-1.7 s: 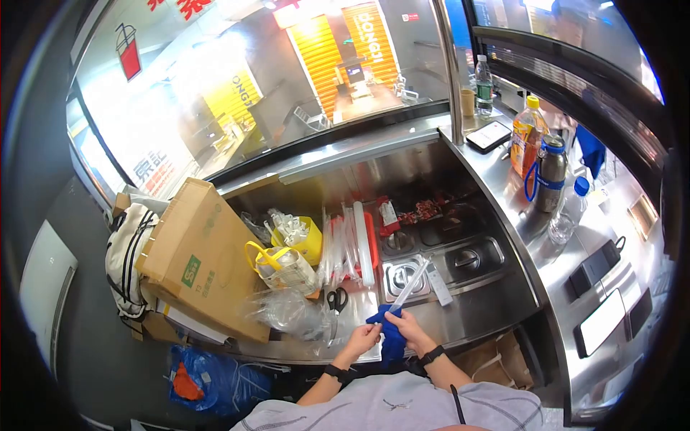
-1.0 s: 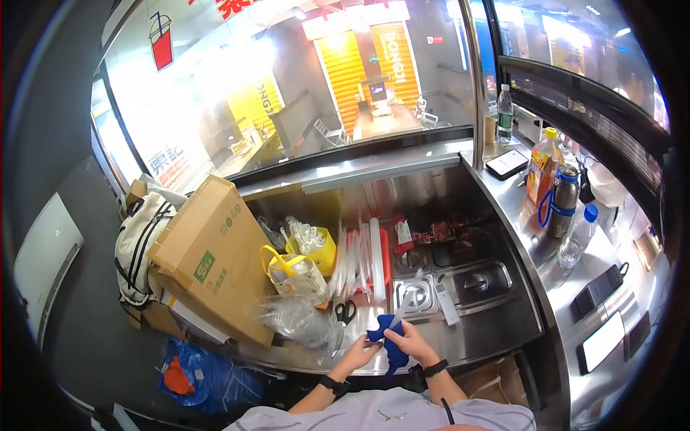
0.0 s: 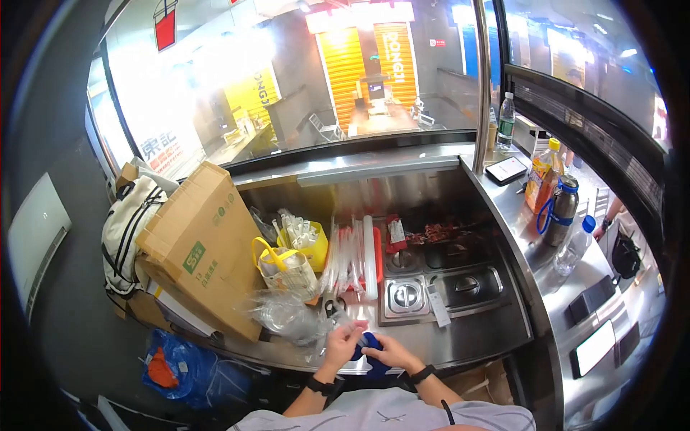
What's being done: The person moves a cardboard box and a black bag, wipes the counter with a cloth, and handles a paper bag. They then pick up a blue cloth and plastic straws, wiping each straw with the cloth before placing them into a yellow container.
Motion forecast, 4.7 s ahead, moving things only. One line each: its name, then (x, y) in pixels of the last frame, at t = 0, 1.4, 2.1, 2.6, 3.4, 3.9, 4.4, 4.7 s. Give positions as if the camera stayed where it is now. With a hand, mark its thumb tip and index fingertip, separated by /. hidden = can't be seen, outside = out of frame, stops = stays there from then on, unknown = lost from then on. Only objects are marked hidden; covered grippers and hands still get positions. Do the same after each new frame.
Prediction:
blue cloth: (374, 353) (411, 348) (394, 358) (384, 347) (394, 314) (374, 350) (375, 300) (359, 311)
clear wrapped plastic straw: (351, 328) (345, 259) hidden hidden hidden hidden hidden hidden
clear wrapped plastic straw: hidden hidden hidden (290, 212) (335, 260) (358, 310) (359, 304) (357, 291)
left hand: (360, 330)/(363, 324) (353, 250)/(344, 249) (289, 209)/(286, 206) (283, 198)/(281, 200) (331, 230)/(336, 232) (353, 279)/(365, 286) (367, 269)/(376, 279) (362, 272)/(371, 282)
right hand: (363, 352)/(363, 344) (408, 334)/(410, 333) (397, 341)/(396, 343) (389, 329)/(388, 332) (402, 307)/(397, 297) (363, 336)/(361, 333) (379, 283)/(369, 285) (358, 297)/(355, 296)

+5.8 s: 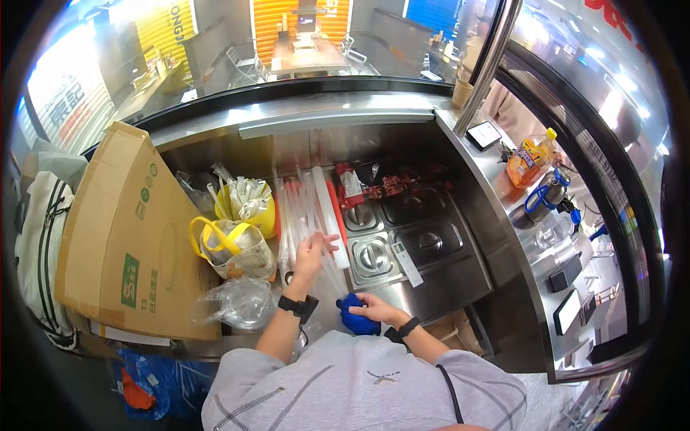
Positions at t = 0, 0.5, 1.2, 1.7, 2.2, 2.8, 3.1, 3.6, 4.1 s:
blue cloth: (357, 315) (353, 304) (361, 291) (389, 275) (388, 276) (373, 286) (375, 283) (406, 267) (376, 284)
clear wrapped plastic straw: (329, 264) (345, 265) (361, 267) (373, 281) (373, 282) (380, 262) (385, 264) (385, 275) (389, 262)
left hand: (317, 231)/(330, 239) (339, 241)/(349, 246) (356, 262)/(353, 255) (352, 297)/(352, 300) (355, 297)/(356, 302) (361, 285)/(360, 298) (359, 288)/(357, 299) (357, 286)/(357, 299) (358, 281)/(358, 295)
right hand: (349, 310)/(343, 303) (348, 294)/(342, 286) (359, 277)/(357, 270) (402, 258)/(390, 256) (403, 259)/(389, 258) (382, 271)/(369, 274) (386, 264)/(372, 264) (419, 251)/(404, 249) (386, 262)/(370, 264)

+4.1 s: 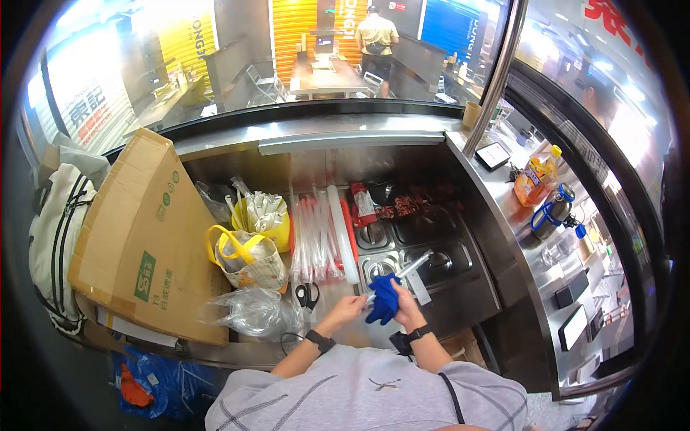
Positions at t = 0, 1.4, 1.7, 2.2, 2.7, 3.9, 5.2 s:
blue cloth: (384, 298) (379, 300) (367, 304) (369, 319) (441, 173) (291, 116) (389, 117)
clear wrapped plastic straw: (397, 278) (399, 263) (352, 272) (308, 267) (307, 300) (309, 295) (330, 307)
left hand: (366, 295)/(366, 309) (369, 296)/(371, 300) (360, 279)/(356, 267) (303, 250)/(310, 259) (309, 282)/(313, 290) (304, 283)/(308, 291) (325, 294)/(329, 303)
right hand: (394, 278)/(379, 280) (383, 282)/(378, 280) (362, 305)/(360, 288) (365, 316)/(365, 303) (459, 153)/(464, 148) (273, 133)/(284, 120) (363, 117)/(378, 109)

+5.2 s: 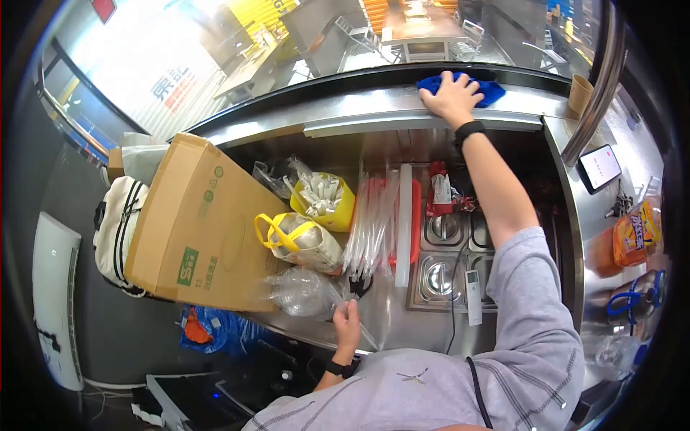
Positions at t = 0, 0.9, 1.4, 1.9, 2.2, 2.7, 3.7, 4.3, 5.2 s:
blue cloth: (464, 91) (508, 96) (506, 94) (502, 94) (502, 93) (504, 93) (329, 101) (285, 115) (376, 309)
clear wrapped plastic straw: (354, 317) (350, 236) (360, 217) hidden hidden hidden hidden hidden hidden
pair of clear wrapped straws: hidden hidden hidden (298, 171) (292, 188) (298, 172) (256, 173) (246, 209) (375, 328)
left hand: (353, 303)/(356, 312) (359, 224)/(351, 207) (369, 182)/(360, 176) (301, 167)/(295, 161) (286, 161)/(285, 160) (296, 167)/(291, 161) (237, 180)/(235, 176) (221, 239)/(219, 235) (370, 294)/(372, 289)
right hand: (426, 91)/(449, 78) (501, 100)/(512, 85) (500, 101)/(512, 87) (500, 101)/(511, 86) (502, 101)/(513, 87) (501, 101)/(512, 88) (303, 117)/(312, 102) (283, 130)/(284, 115) (388, 307)/(380, 293)

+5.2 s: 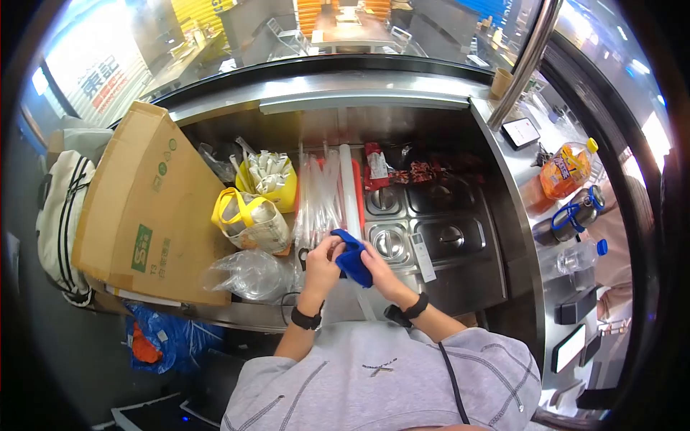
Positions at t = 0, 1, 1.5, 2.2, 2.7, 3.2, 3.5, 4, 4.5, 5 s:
blue cloth: (353, 258) (348, 308) (354, 322) (348, 311) (344, 314) (344, 309) (345, 302) (338, 302) (332, 299) (340, 308)
pair of clear wrapped straws: (354, 278) (325, 287) (329, 296) (336, 287) (319, 287) (311, 273) (306, 269) (322, 270) (314, 269) (317, 274)
left hand: (342, 245)/(342, 242) (311, 256)/(313, 254) (309, 260)/(312, 260) (326, 260)/(327, 261) (316, 269)/(324, 268) (301, 249)/(311, 251) (292, 245)/(303, 249) (325, 258)/(331, 258) (302, 243)/(309, 252) (305, 242)/(318, 241)
right hand: (365, 250)/(351, 243) (345, 303)/(335, 297) (351, 338)/(348, 323) (340, 314)/(341, 308) (338, 321)/(341, 315) (339, 314)/(340, 311) (340, 307)/(340, 303) (331, 297)/(328, 294) (323, 293)/(322, 291) (329, 307)/(333, 302)

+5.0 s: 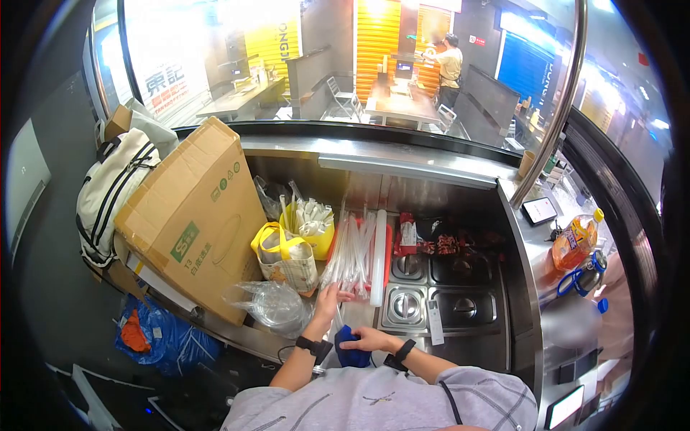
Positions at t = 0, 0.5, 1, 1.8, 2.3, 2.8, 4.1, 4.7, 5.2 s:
blue cloth: (350, 348) (351, 341) (348, 336) (349, 346) (380, 311) (400, 307) (393, 309) (386, 305) (371, 315)
pair of clear wrapped straws: (337, 314) (344, 310) (345, 318) (342, 320) (395, 292) (375, 316) (385, 314) (384, 305) (388, 293)
left hand: (334, 282)/(345, 286) (344, 283)/(354, 286) (345, 294)/(352, 297) (341, 284)/(350, 290) (363, 328)/(362, 330) (344, 337)/(341, 342) (354, 339)/(355, 344) (354, 336)/(354, 344) (362, 325)/(362, 335)
right hand: (342, 344)/(345, 343) (344, 335)/(344, 336) (340, 323)/(338, 324) (342, 342)/(344, 345) (389, 299)/(382, 300) (410, 296)/(404, 296) (399, 295)/(395, 295) (395, 289)/(385, 291) (372, 303)/(366, 304)

